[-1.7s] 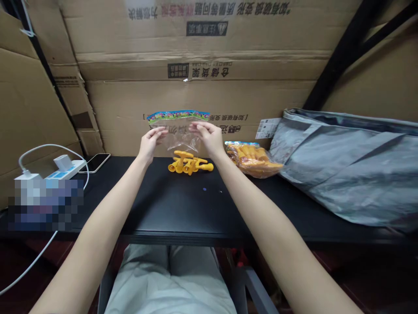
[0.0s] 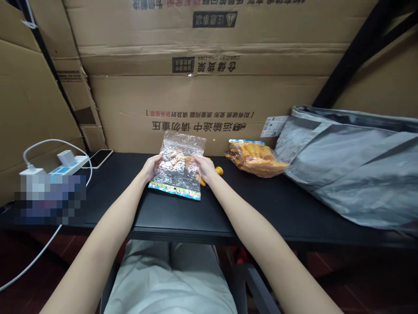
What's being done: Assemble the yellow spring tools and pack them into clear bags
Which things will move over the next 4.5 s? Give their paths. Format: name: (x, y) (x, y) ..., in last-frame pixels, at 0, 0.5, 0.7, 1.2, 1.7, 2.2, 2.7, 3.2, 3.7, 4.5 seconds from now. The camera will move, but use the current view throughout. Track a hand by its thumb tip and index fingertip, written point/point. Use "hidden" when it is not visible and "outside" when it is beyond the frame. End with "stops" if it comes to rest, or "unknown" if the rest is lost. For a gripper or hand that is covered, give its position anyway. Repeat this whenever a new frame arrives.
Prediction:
clear plastic bag with colorful header: (178, 166) (177, 170) (178, 170) (175, 166) (182, 159) (182, 141) (108, 148) (102, 153) (101, 154) (98, 157)
left hand: (164, 152)/(164, 159) (162, 154)/(160, 160) (162, 154)/(160, 159) (157, 152)/(157, 157) (171, 159)/(165, 148) (168, 161)/(183, 151) (105, 164)/(116, 155) (99, 170)/(107, 160) unknown
right hand: (192, 153)/(194, 157) (194, 151)/(195, 162) (194, 150)/(197, 162) (189, 154)/(193, 161) (200, 149)/(199, 155) (207, 145)/(202, 148) (201, 148)/(197, 152) (198, 151)/(195, 154) (198, 150)/(195, 154) (201, 169)/(202, 169)

